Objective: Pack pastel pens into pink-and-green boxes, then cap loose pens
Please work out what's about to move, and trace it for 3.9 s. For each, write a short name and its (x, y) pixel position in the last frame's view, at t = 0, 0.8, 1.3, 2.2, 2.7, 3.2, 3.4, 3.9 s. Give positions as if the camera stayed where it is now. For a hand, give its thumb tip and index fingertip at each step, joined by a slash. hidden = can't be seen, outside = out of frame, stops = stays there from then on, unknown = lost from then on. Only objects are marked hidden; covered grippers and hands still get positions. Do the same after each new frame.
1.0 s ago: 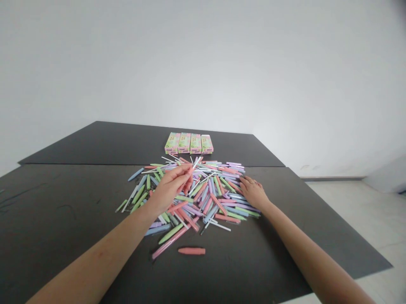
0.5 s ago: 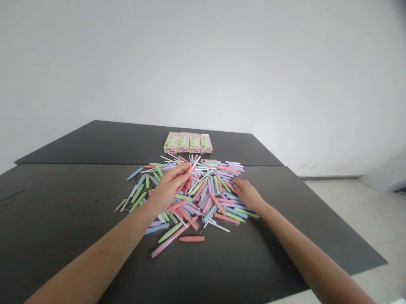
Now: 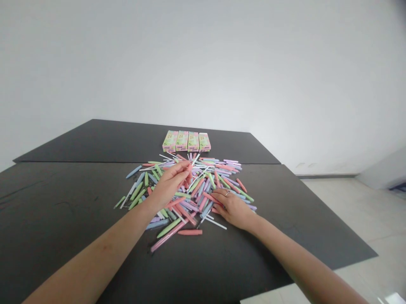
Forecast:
pink pen front barrel with white refill: (188, 171) (188, 173) (174, 170) (173, 170) (173, 170) (173, 170) (174, 170) (178, 172)
left hand: (193, 171)/(195, 173) (194, 173)/(195, 171) (179, 170)/(179, 170) (179, 169)/(177, 173) (178, 170)/(176, 173) (177, 170)/(176, 173) (177, 170)/(176, 173) (180, 176)/(183, 172)
right hand: (216, 206)/(209, 197) (217, 190)/(209, 187) (189, 194)/(181, 191) (183, 188)/(183, 188) (180, 190)/(178, 191) (183, 188)/(180, 187) (188, 185)/(185, 184) (195, 166)/(192, 167)

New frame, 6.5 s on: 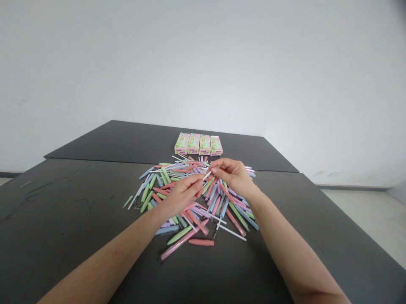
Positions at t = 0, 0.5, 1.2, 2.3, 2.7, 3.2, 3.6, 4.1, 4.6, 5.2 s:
pink pen part with clear end: (235, 222) (235, 222) (235, 222) (235, 222) (235, 222) (238, 227) (233, 213) (218, 201) (211, 202) (212, 211)
left hand: (206, 183)/(209, 186) (205, 182)/(209, 183) (198, 176)/(199, 180) (199, 175)/(198, 181) (198, 175)/(196, 183) (197, 174)/(200, 169) stops
right hand: (212, 170)/(209, 168) (212, 169)/(210, 169) (223, 175)/(219, 176) (221, 205)/(214, 210) (221, 204)/(218, 206) (237, 218)/(241, 219) (232, 212)/(239, 218) (218, 188)/(215, 194) (211, 204)/(211, 201) (204, 240)/(209, 242)

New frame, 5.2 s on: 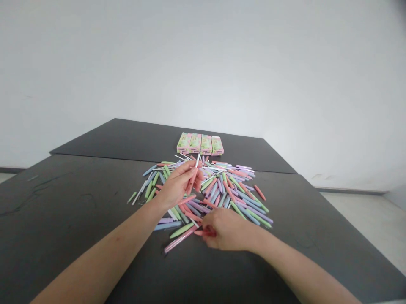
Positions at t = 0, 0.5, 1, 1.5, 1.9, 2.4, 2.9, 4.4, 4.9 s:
pink pen front barrel with white refill: (193, 177) (200, 180) (202, 185) (201, 185) (202, 185) (202, 182) stops
pink tapered pen rear barrel: (204, 233) (233, 153) (235, 156) (228, 162) (221, 170) (223, 170) (223, 171) (219, 175) (219, 175)
left hand: (199, 171)/(202, 167) (205, 178)/(209, 179) (208, 183)/(211, 189) (207, 184)/(217, 181) (208, 183)/(217, 175) (208, 183)/(216, 183) (207, 183)/(215, 177) stops
right hand: (206, 235)/(210, 236) (235, 154)/(234, 156) (237, 155)/(235, 157) (229, 161)/(227, 163) (220, 171)/(220, 170) (221, 174)/(221, 170) (222, 175)/(221, 170) (222, 182)/(218, 170) (220, 180)/(217, 173)

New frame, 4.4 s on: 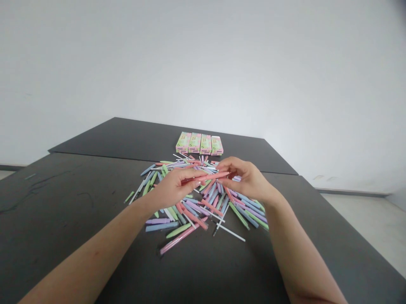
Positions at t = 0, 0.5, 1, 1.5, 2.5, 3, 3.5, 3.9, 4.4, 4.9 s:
pink pen front barrel with white refill: (198, 180) (198, 180) (198, 180) (196, 179) (193, 172) (192, 172) (191, 168) (187, 172) (188, 173) (190, 174)
pink tapered pen rear barrel: (217, 176) (216, 176) (214, 177) (210, 176) (212, 170) (209, 171) (209, 167) (205, 172) (205, 169) (206, 168)
left hand: (200, 182)/(209, 176) (201, 183)/(210, 177) (201, 184)/(210, 178) (198, 181)/(207, 175) (195, 174)/(196, 174) (189, 172)/(191, 172) (186, 167)/(190, 166) (182, 174)/(185, 171) (184, 175)/(189, 171) (187, 178)/(192, 171)
right hand: (219, 183)/(216, 171) (217, 181)/(214, 174) (217, 177)/(218, 181) (214, 174)/(220, 186) (216, 170)/(215, 171) (213, 171)/(213, 174) (218, 167)/(214, 166) (213, 172)/(212, 176) (215, 168)/(212, 168) (216, 165)/(212, 166)

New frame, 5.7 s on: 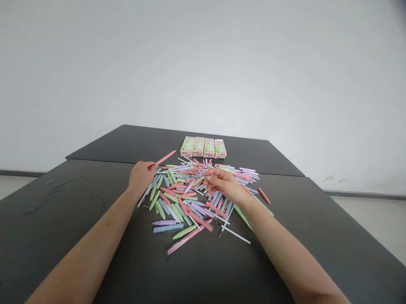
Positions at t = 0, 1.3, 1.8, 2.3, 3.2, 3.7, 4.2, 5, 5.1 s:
pink pen front barrel with white refill: (155, 164) (152, 171) (151, 172) stops
pink tapered pen rear barrel: (168, 155) (159, 162) stops
green pen barrel: hidden hidden hidden hidden (179, 175) (168, 181) (164, 181) (168, 183) (169, 184)
left hand: (158, 165)/(157, 166) (154, 176)/(157, 174) (167, 174)/(170, 170) (179, 178)/(177, 177) (182, 176)/(176, 157) (172, 180)/(166, 163) (168, 181)/(162, 166) (171, 181)/(169, 169) (173, 183)/(170, 169)
right hand: (207, 177)/(204, 176) (205, 183)/(202, 181) (203, 192)/(196, 191) (204, 191)/(198, 190) (204, 190)/(200, 189) (211, 182)/(204, 181) (208, 185)/(202, 187) (202, 191)/(200, 193) (194, 191)/(190, 193)

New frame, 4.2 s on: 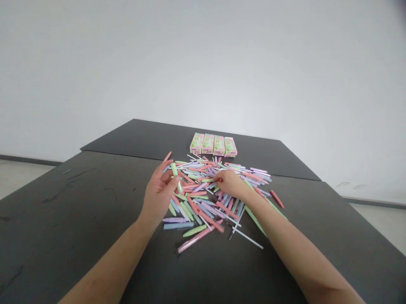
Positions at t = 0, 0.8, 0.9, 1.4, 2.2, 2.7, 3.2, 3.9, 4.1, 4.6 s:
green pen barrel: (176, 177) (181, 180) (182, 181) (186, 182) (182, 181) (184, 181) (196, 188) (202, 192) (201, 192) (192, 183)
white pen refill: hidden hidden hidden hidden hidden (213, 186) (226, 170) (220, 177) (213, 182) (198, 172)
left hand: (181, 177)/(174, 161) (185, 178)/(181, 165) (187, 179)/(182, 165) (190, 181)/(184, 164) (187, 180)/(186, 167) (189, 181)/(189, 169) (201, 192)/(205, 183) (204, 196)/(210, 189) (204, 196)/(210, 189) (195, 186)/(200, 183)
right hand: (219, 183)/(212, 185) (212, 190)/(210, 191) (206, 189)/(201, 191) (190, 201)/(194, 213) (212, 193)/(212, 193) (221, 193)/(220, 193) (223, 169)/(218, 175) (216, 179)/(206, 186) (209, 186)/(201, 187) (228, 171)/(222, 169)

